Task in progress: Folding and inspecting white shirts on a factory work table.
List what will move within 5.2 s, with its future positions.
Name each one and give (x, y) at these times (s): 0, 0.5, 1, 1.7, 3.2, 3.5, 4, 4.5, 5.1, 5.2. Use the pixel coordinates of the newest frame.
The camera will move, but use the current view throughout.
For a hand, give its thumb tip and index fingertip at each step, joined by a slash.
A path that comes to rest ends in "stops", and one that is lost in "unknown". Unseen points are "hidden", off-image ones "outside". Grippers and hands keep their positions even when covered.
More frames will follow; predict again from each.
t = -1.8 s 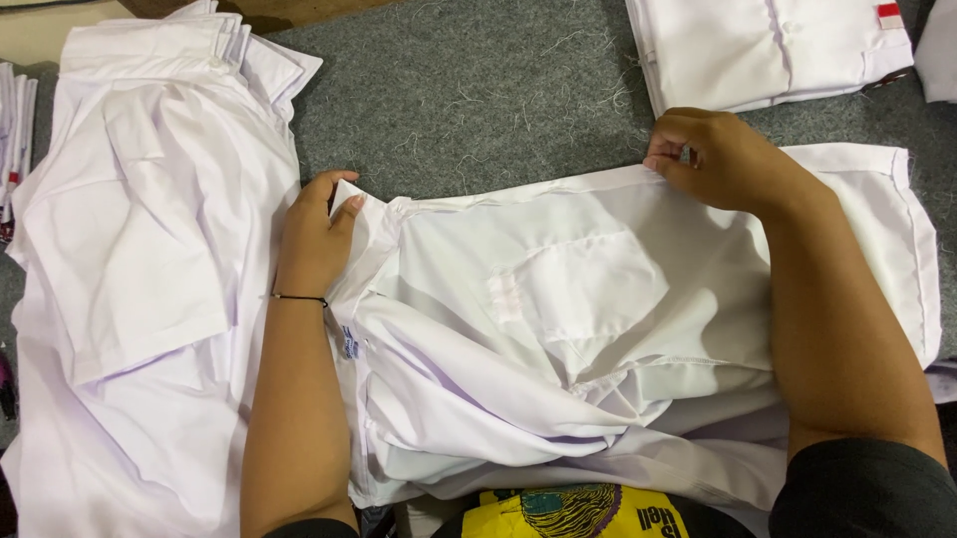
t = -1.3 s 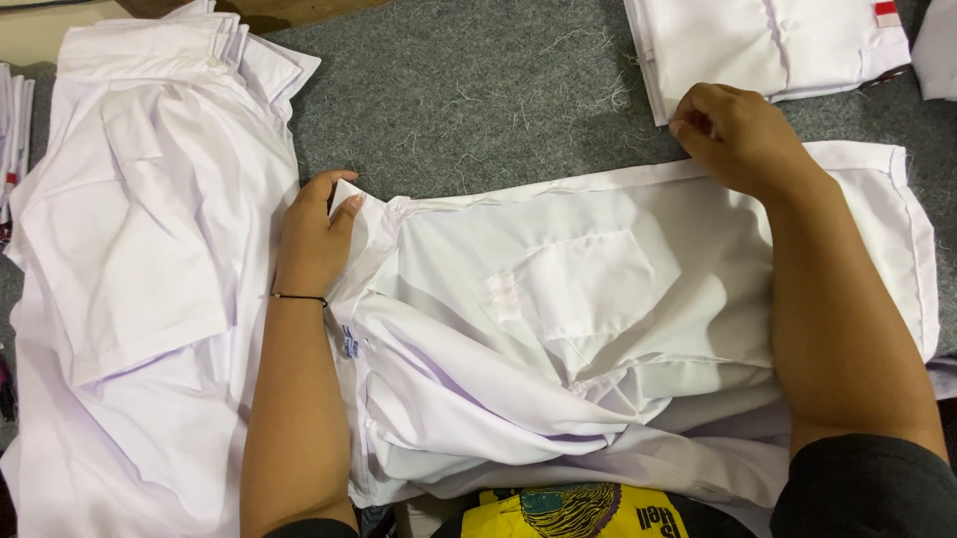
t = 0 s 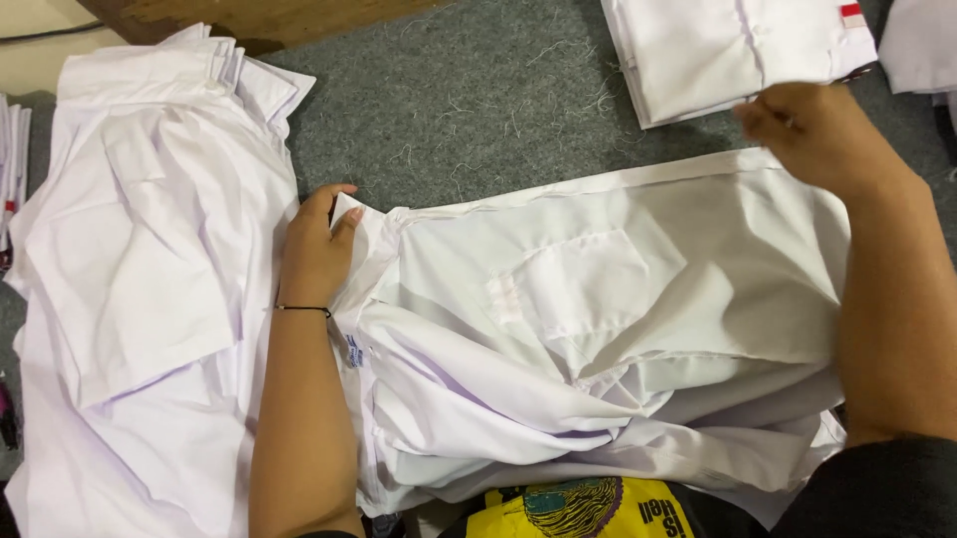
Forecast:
white collared shirt, inside out: (598, 347) (596, 353) (595, 353) (608, 320) (598, 300) (591, 294) stops
left hand: (351, 210)/(352, 190) (352, 211)/(352, 192) (364, 214)/(346, 187) (282, 169)/(262, 142) (531, 287)/(517, 246) (529, 278)/(520, 236) (524, 250)/(507, 226) (525, 257)/(510, 227) (532, 257)/(514, 242) (533, 261)/(514, 242)
right hand: (744, 111)/(779, 139) (744, 153)/(746, 156) (814, 142)/(815, 153) outside (532, 250)/(540, 256) (545, 267)/(544, 277) (524, 247)/(522, 244) (537, 244)/(534, 244) stops

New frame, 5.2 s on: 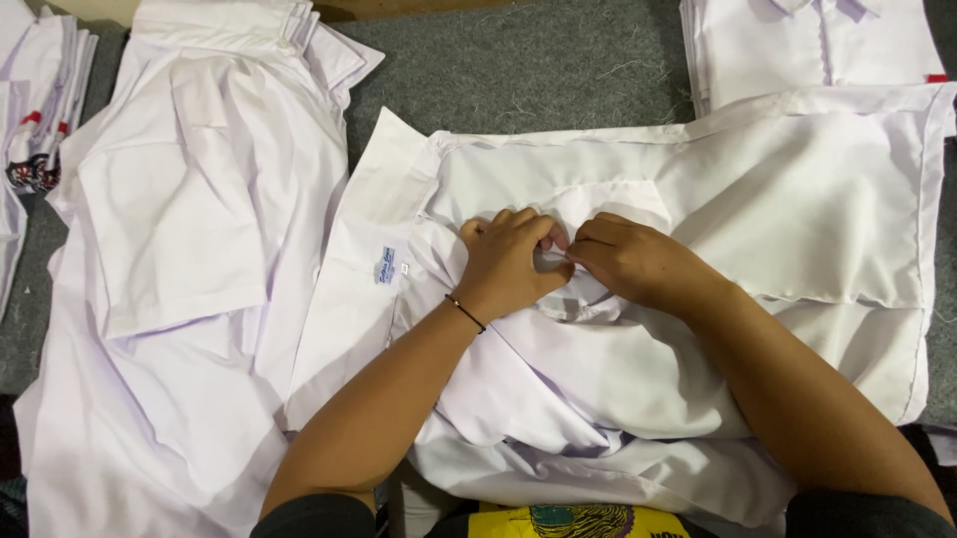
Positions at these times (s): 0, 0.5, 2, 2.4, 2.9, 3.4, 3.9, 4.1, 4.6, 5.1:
left hand: (576, 274)/(560, 252) (578, 267)/(560, 250) (569, 271)/(560, 230) (573, 276)/(556, 220) (490, 224)/(490, 188) (495, 230)/(491, 195) (515, 225)/(511, 195) (516, 225)/(513, 197) (516, 223)/(519, 212) (523, 229)/(527, 216)
right hand: (576, 258)/(581, 261) (582, 255)/(588, 260) (579, 267)/(589, 263) (597, 216)/(600, 219) (596, 114)/(589, 119) (529, 215)/(522, 183) (542, 204)/(545, 200) (545, 209)/(547, 206) (539, 213)/(548, 210) (543, 192)/(560, 204)

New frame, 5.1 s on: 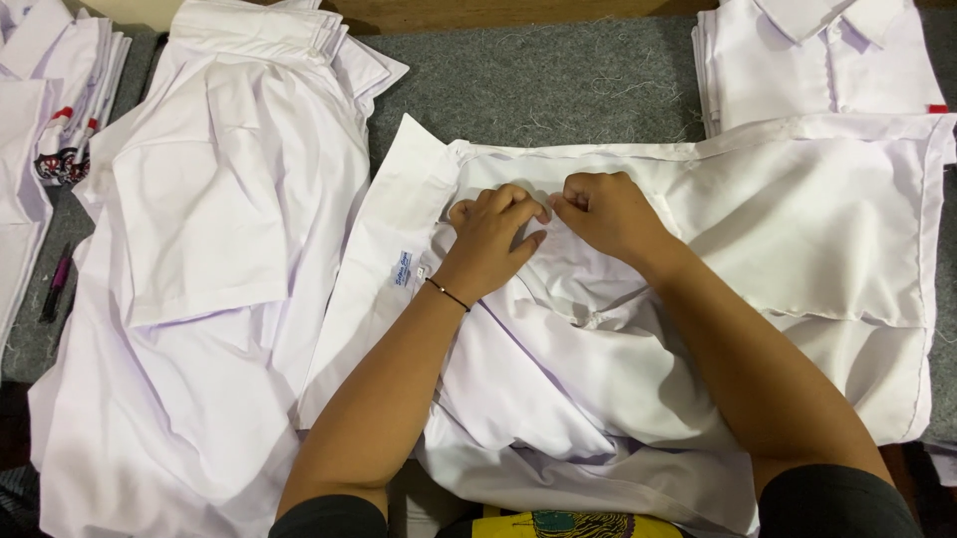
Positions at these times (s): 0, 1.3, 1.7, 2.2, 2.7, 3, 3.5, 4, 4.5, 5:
left hand: (539, 237)/(543, 224) (563, 220)/(574, 176) (558, 212)/(563, 209) (559, 214)/(561, 216) (562, 217)/(563, 213) (549, 216)/(555, 218) (543, 224)/(548, 227) (543, 223)/(544, 222) (550, 212)/(547, 214) (559, 211)/(553, 214)
right hand: (560, 202)/(576, 214) (577, 210)/(578, 169) (579, 228)/(577, 211) (583, 215)/(577, 219) (584, 216)/(579, 218) (580, 218)/(575, 223) (579, 217)/(574, 223) (577, 219)/(573, 224) (575, 214)/(573, 216) (581, 205)/(584, 219)

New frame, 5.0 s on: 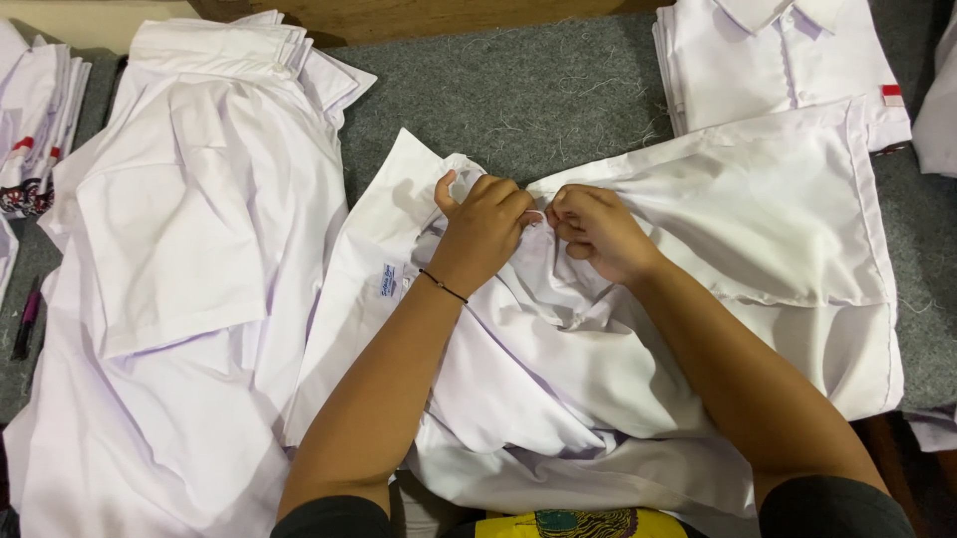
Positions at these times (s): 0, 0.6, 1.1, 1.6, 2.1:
right hand: (555, 205)/(558, 218) (553, 225)/(572, 237) (551, 217)/(571, 237) (552, 216)/(579, 238) (545, 226)/(560, 246)

